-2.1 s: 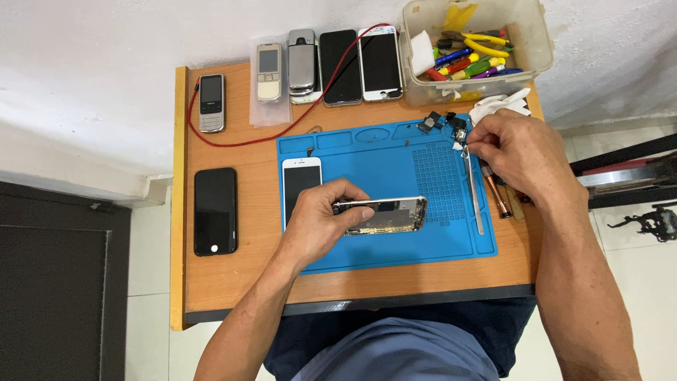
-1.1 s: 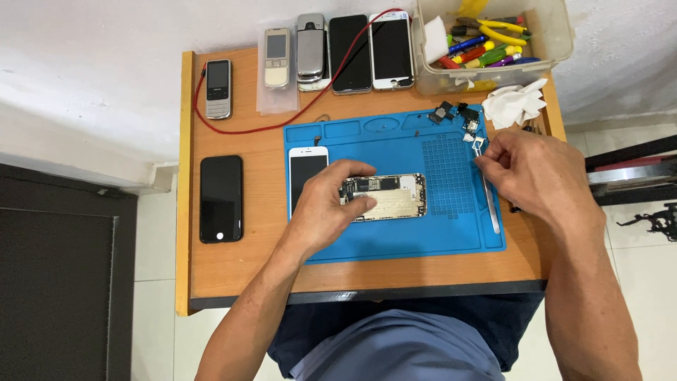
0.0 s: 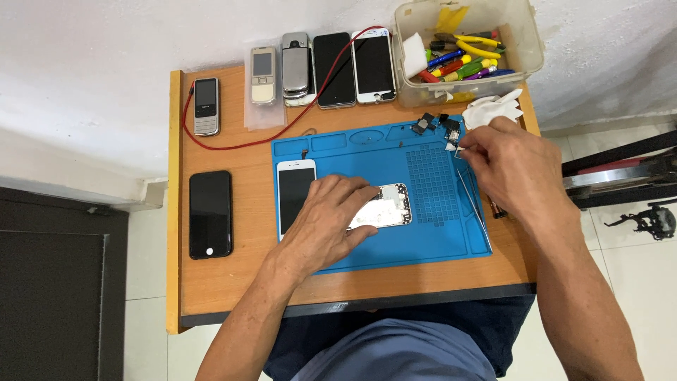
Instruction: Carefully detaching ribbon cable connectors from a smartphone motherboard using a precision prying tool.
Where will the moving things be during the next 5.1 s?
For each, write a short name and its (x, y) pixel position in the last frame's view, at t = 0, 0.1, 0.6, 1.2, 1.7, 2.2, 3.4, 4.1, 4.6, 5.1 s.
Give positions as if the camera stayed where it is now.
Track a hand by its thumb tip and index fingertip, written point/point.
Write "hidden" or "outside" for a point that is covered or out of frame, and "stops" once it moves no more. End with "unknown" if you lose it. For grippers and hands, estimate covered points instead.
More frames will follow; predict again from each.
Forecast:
left hand: (375, 230)/(378, 192) (374, 230)/(378, 192) (376, 228)/(377, 195) (374, 231)/(378, 193) (375, 232)/(379, 192) (375, 231)/(377, 190) (376, 231)/(379, 193) (377, 230)/(376, 184) (376, 232)/(373, 175) (363, 208)/(367, 175)
right hand: (465, 150)/(466, 145) (460, 147)/(459, 143) (455, 152)/(449, 147) (473, 138)/(471, 135) (470, 141)/(466, 139) (453, 148)/(453, 137) (447, 155)/(444, 150) (446, 152)/(457, 136) (445, 159)/(457, 142) (457, 149)/(460, 149)

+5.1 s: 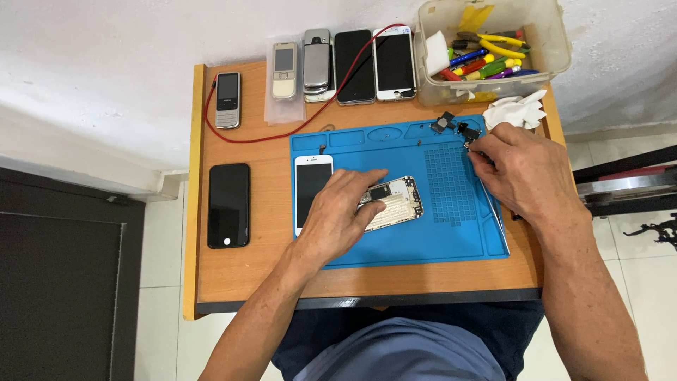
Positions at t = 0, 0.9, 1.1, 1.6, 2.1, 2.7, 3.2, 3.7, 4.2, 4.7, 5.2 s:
opened smartphone chassis: (380, 205) (379, 205) (378, 203) (378, 203) (383, 201) (384, 202) (385, 200) (385, 201) (386, 201) (389, 200) (392, 199)
small black flex cable component: (469, 135) (415, 178) (400, 187) (398, 186) (402, 186) (406, 187) (408, 188) hidden hidden hidden hidden
left hand: (380, 204)/(385, 172) (367, 191)/(377, 167) (384, 193)/(389, 168) (399, 192)/(403, 178) (394, 186)/(398, 180) (399, 191)/(402, 180) (405, 195)/(407, 186) (414, 192)/(411, 189) (414, 196)/(416, 193) (406, 189)/(410, 193) (412, 186)/(413, 196)
right hand: (477, 149)/(479, 149) (445, 191)/(435, 186) (431, 199)/(422, 198) (428, 198)/(418, 196) (429, 192)/(429, 191) (426, 198)/(427, 199) stops

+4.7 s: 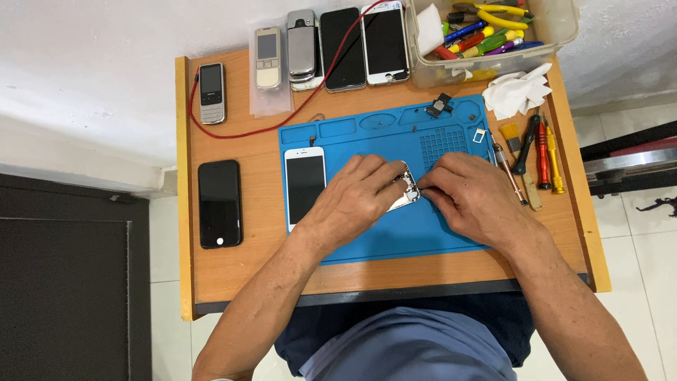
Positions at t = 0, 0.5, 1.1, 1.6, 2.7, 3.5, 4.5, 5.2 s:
opened smartphone chassis: (383, 193) (386, 191) (382, 196) (380, 214) stops
left hand: (399, 180)/(404, 185) (405, 177)/(407, 187) (391, 182)/(391, 168) (381, 189)/(373, 160) (365, 189)/(364, 176) (366, 191)/(362, 178) (368, 187)/(362, 180) (375, 187)/(363, 179)
right hand: (423, 189)/(425, 190) (424, 190)/(425, 191) (419, 195)/(421, 188) (417, 197)/(419, 189) (387, 182)/(391, 187) (397, 121)/(401, 124) (395, 181)/(394, 167) (396, 181)/(397, 172)

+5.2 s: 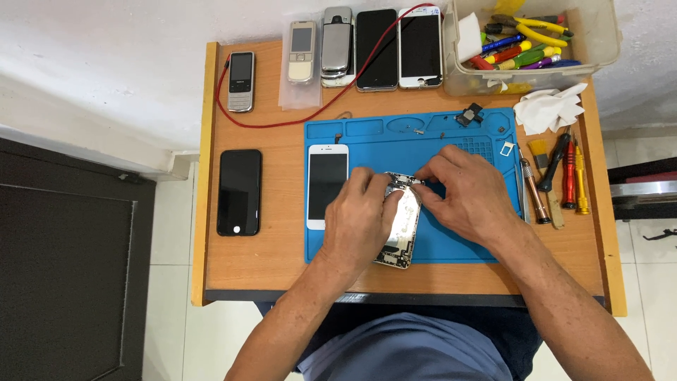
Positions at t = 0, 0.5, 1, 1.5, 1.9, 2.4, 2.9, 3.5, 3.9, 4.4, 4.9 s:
left hand: (398, 190)/(387, 181) (401, 184)/(400, 178) (399, 176)/(400, 178) (394, 174)/(402, 177) (392, 175)/(401, 179) (392, 175)/(399, 177) (394, 194)/(378, 185) (375, 200)/(372, 193) (413, 217)/(382, 192) (400, 205)/(391, 173) (398, 183)/(389, 177)
right hand: (418, 187)/(420, 178) (418, 185)/(420, 176) (417, 186)/(419, 178) (430, 185)/(427, 176) (420, 187)/(421, 177) (418, 185)/(423, 181) (425, 175)/(425, 182) (427, 171)/(423, 175) (440, 186)/(440, 179) (435, 196)/(440, 185) (437, 214)/(446, 185)

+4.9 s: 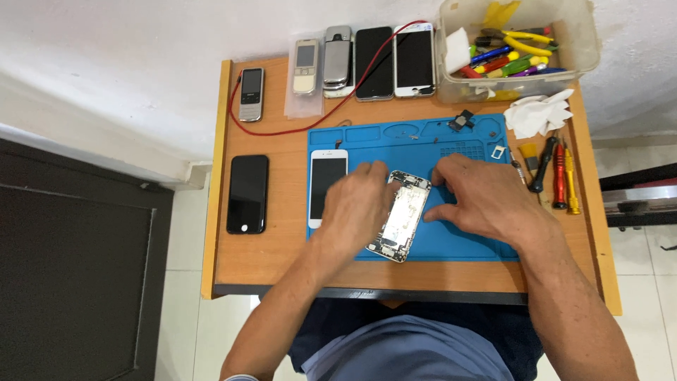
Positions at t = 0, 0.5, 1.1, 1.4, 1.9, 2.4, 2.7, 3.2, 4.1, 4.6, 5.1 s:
opened smartphone chassis: (400, 216) (401, 220) (403, 211) (400, 213) (399, 215) (403, 215) (402, 215) (404, 211) (402, 209) (408, 222) (419, 227)
left hand: (392, 183)/(384, 179) (391, 198)/(383, 158) (384, 187)/(396, 160) (399, 188)/(398, 167) (401, 182)/(400, 172) (405, 186)/(406, 174) (402, 184)/(403, 172) (407, 199)/(411, 191) (403, 187)/(400, 178) (403, 186)/(403, 176) (407, 190)/(402, 191)
right hand: (429, 212)/(438, 186) (424, 213)/(437, 179) (420, 180)/(415, 184) (417, 183)/(415, 193) (414, 186)/(412, 196) (418, 176)/(414, 193) (415, 186)/(408, 188) (418, 198)/(415, 198) (420, 187)/(416, 186) (416, 187)/(412, 172) (417, 190)/(409, 177)

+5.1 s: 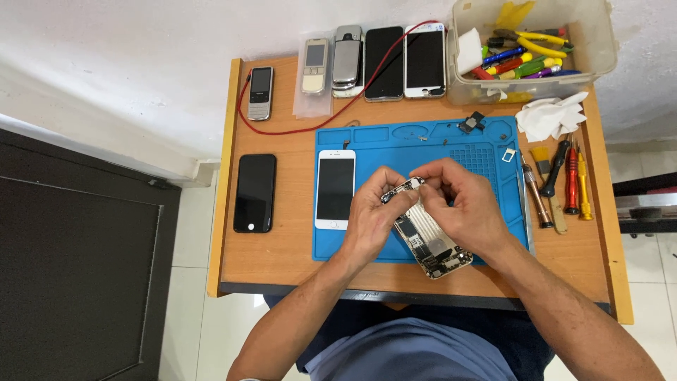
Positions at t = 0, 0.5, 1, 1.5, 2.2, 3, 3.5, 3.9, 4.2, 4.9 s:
opened smartphone chassis: (426, 228) (427, 228) (413, 196) (426, 202) (423, 204) stops
left hand: (415, 191)/(410, 192) (408, 190)/(405, 193) (391, 178)/(393, 178) (366, 193)/(369, 182) (379, 189)/(378, 193) (377, 226)/(394, 215) (395, 226)/(393, 217) (374, 224)/(392, 220) (376, 221)/(392, 219) (395, 225)/(396, 207)
right hand: (425, 190)/(417, 177) (417, 193)/(410, 176) (412, 241)/(413, 164) (427, 227)/(408, 186) (427, 233)/(403, 181) (427, 230)/(413, 201) (429, 230)/(419, 205) (426, 230)/(408, 187) (426, 229)/(407, 181) (426, 228)/(412, 202)

